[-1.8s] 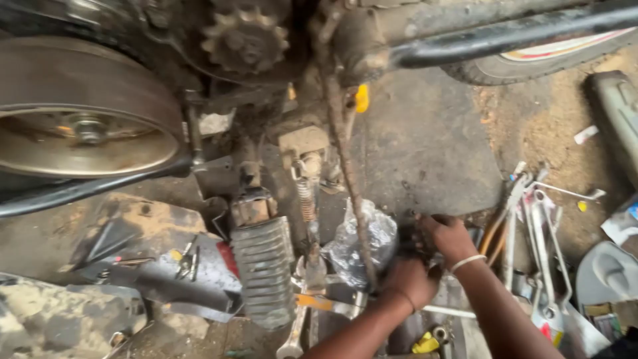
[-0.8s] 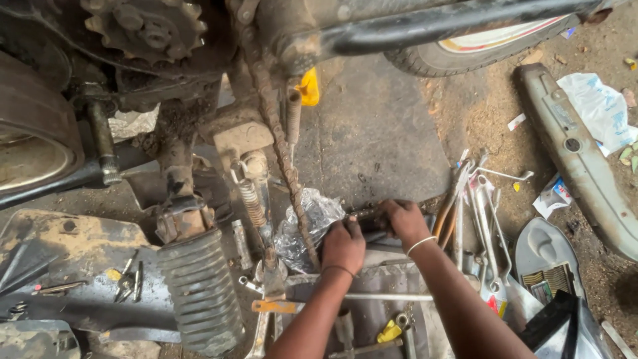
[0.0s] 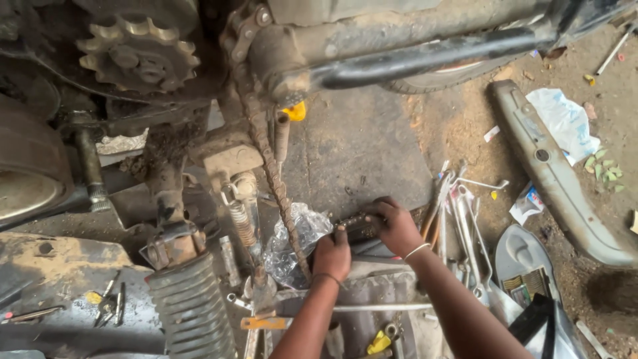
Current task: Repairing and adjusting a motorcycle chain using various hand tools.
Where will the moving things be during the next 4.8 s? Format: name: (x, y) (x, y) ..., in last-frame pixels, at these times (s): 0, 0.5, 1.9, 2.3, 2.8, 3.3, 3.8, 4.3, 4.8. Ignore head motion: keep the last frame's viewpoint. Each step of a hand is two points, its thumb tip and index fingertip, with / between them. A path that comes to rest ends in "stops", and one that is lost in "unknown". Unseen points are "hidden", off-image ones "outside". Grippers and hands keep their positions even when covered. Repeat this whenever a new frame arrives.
motorcycle drive chain: (300, 254) (301, 255) (315, 230) (309, 231) (306, 223) (305, 219) (310, 218) (304, 216) (305, 215)
left hand: (342, 226)/(342, 240) (338, 222)/(344, 245) (391, 189)/(374, 196) (385, 190)/(372, 202) (382, 188)/(368, 201) (385, 185)/(370, 197) (388, 185)/(373, 200) (386, 186)/(371, 199) (388, 192)/(370, 201)
right hand: (367, 221)/(364, 208) (371, 218)/(370, 213) (410, 218)/(408, 203) (406, 212)/(409, 200) (409, 213)/(406, 201) (412, 213)/(406, 200) (415, 224)/(407, 206) (416, 219)/(411, 205) (449, 299)/(426, 276)

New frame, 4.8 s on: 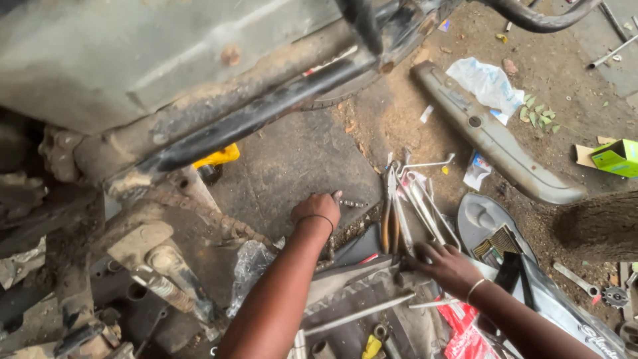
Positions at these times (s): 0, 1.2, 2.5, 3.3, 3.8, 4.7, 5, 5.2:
motorcycle drive chain: (267, 242) (265, 245) (260, 243) (251, 229) (262, 237) (264, 237) (261, 240) (255, 240)
metal hammer: (414, 267) (422, 184) (442, 197) (366, 200) (372, 210) (417, 203) (371, 213) (370, 214)
left hand: (338, 193)/(326, 206) (335, 191)/(325, 204) (328, 192)/(317, 208) (329, 192)/(318, 207) (331, 193)/(319, 213) (329, 191)/(318, 210) (327, 196)/(318, 215) (327, 200)/(316, 216)
right hand: (431, 271)/(403, 257) (416, 191)/(409, 202) (425, 196)/(404, 205) (366, 204)/(373, 204) (371, 222)/(374, 223) (410, 209)/(396, 223) (382, 228)/(386, 219) (374, 219)/(379, 231)

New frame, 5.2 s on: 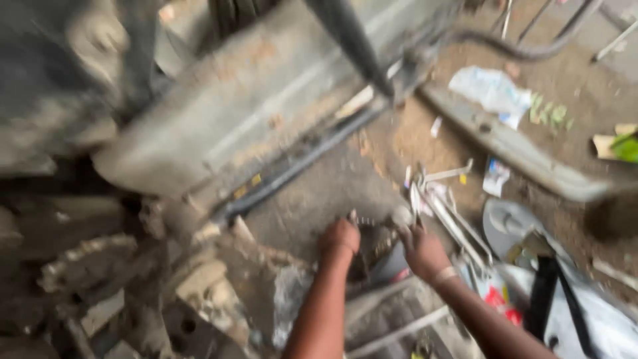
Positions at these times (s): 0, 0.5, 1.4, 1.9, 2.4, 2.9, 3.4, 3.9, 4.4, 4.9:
motorcycle drive chain: (294, 262) (341, 285) (337, 275) (342, 275) (298, 268) (314, 273) (343, 275) (347, 275) (343, 275) (339, 275)
metal hammer: (402, 224) (447, 265) (453, 286) (453, 286) (453, 286) (453, 286) (445, 269) (447, 269) (444, 268) (447, 261)
small metal punch: hidden hidden hidden hidden hidden (384, 254) (352, 203) (357, 211) (357, 215) (358, 216)
left hand: (357, 215)/(349, 233) (355, 213)/(341, 228) (342, 212)/(341, 206) (348, 220)/(350, 214) (350, 233)/(348, 223) (385, 264)/(386, 242) (363, 206)/(363, 197) (361, 211)/(367, 203) (361, 214)/(367, 205) (354, 221)/(366, 207)
right hand: (406, 228)/(413, 239) (442, 269)/(431, 289) (387, 296)/(382, 282) (386, 304)/(377, 287) (383, 230)/(376, 220) (388, 263)/(390, 248) (435, 287)/(455, 274) (430, 296)/(440, 284) (429, 295)/(443, 280) (441, 289)/(451, 278)

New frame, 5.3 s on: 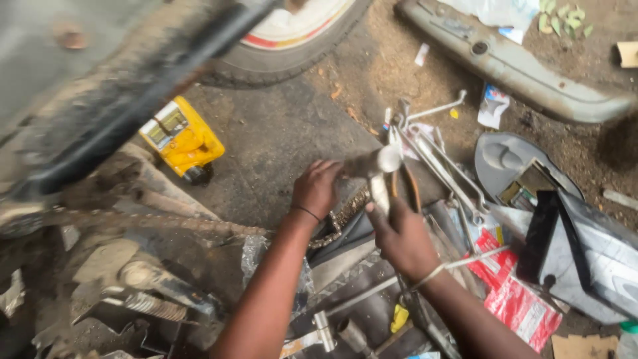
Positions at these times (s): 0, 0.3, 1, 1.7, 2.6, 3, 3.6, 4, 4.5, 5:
metal hammer: (378, 182) (383, 178) (432, 172) (401, 220) (385, 186) (366, 177) (373, 188) (408, 178) (431, 177) (426, 227)
small metal punch: (340, 173) (341, 173) (335, 171) (328, 169) (339, 175) hidden hidden hidden hidden (299, 174)
left hand: (331, 177)/(345, 163) (329, 175)/(345, 161) (331, 179)/(345, 164) (333, 169)/(339, 160) (330, 183)/(341, 165) (334, 176)/(342, 161) (337, 180)/(343, 166) (334, 184)/(343, 168) (334, 183)/(342, 168) (313, 167)/(314, 161)
right hand: (372, 206)/(377, 215) (377, 203)/(393, 212) (403, 209)/(406, 216) (396, 241)/(403, 254) (381, 216)/(400, 228) (370, 203)/(386, 206) (378, 218)/(393, 227) (394, 206)/(400, 194) (400, 204)/(404, 206) (420, 246)/(427, 259)

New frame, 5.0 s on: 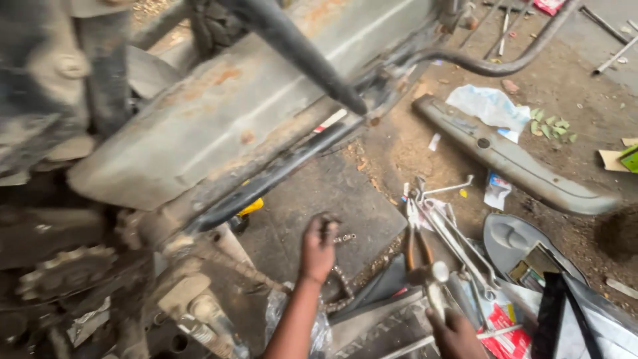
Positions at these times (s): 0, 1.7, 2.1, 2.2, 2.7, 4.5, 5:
motorcycle drive chain: (337, 304) (399, 287) (400, 161) (405, 184) (393, 227) (446, 302) (454, 322)
metal hammer: (434, 289) hidden hidden hidden (466, 344) stops
orange-handled pliers: (415, 237) hidden (430, 238) (419, 232) (460, 230) outside outside
left hand: (338, 224)/(339, 219) (409, 191)/(396, 177) (398, 182)/(375, 161) (409, 201)/(385, 176) (403, 249)/(383, 219) outside/(598, 341) outside

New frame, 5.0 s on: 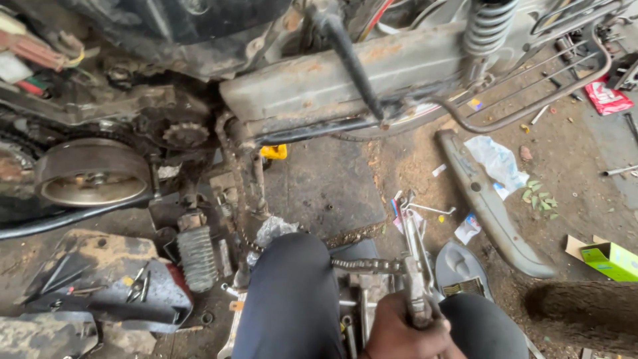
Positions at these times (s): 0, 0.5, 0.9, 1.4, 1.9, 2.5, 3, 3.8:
motorcycle drive chain: (359, 264) (348, 266) (366, 260) (346, 254) (345, 262) (349, 261) (349, 258) (339, 251)
orange-handled pliers: (418, 297) (423, 295) (435, 300) (424, 304) (424, 299) (423, 291) (429, 287) (400, 299)
left hand: (442, 327)/(436, 325) (455, 311)/(450, 313) (459, 316)/(453, 311) (369, 268)/(379, 274) (380, 264)/(385, 276) (377, 263)/(386, 270) (378, 263)/(383, 269) (355, 256)/(362, 263)

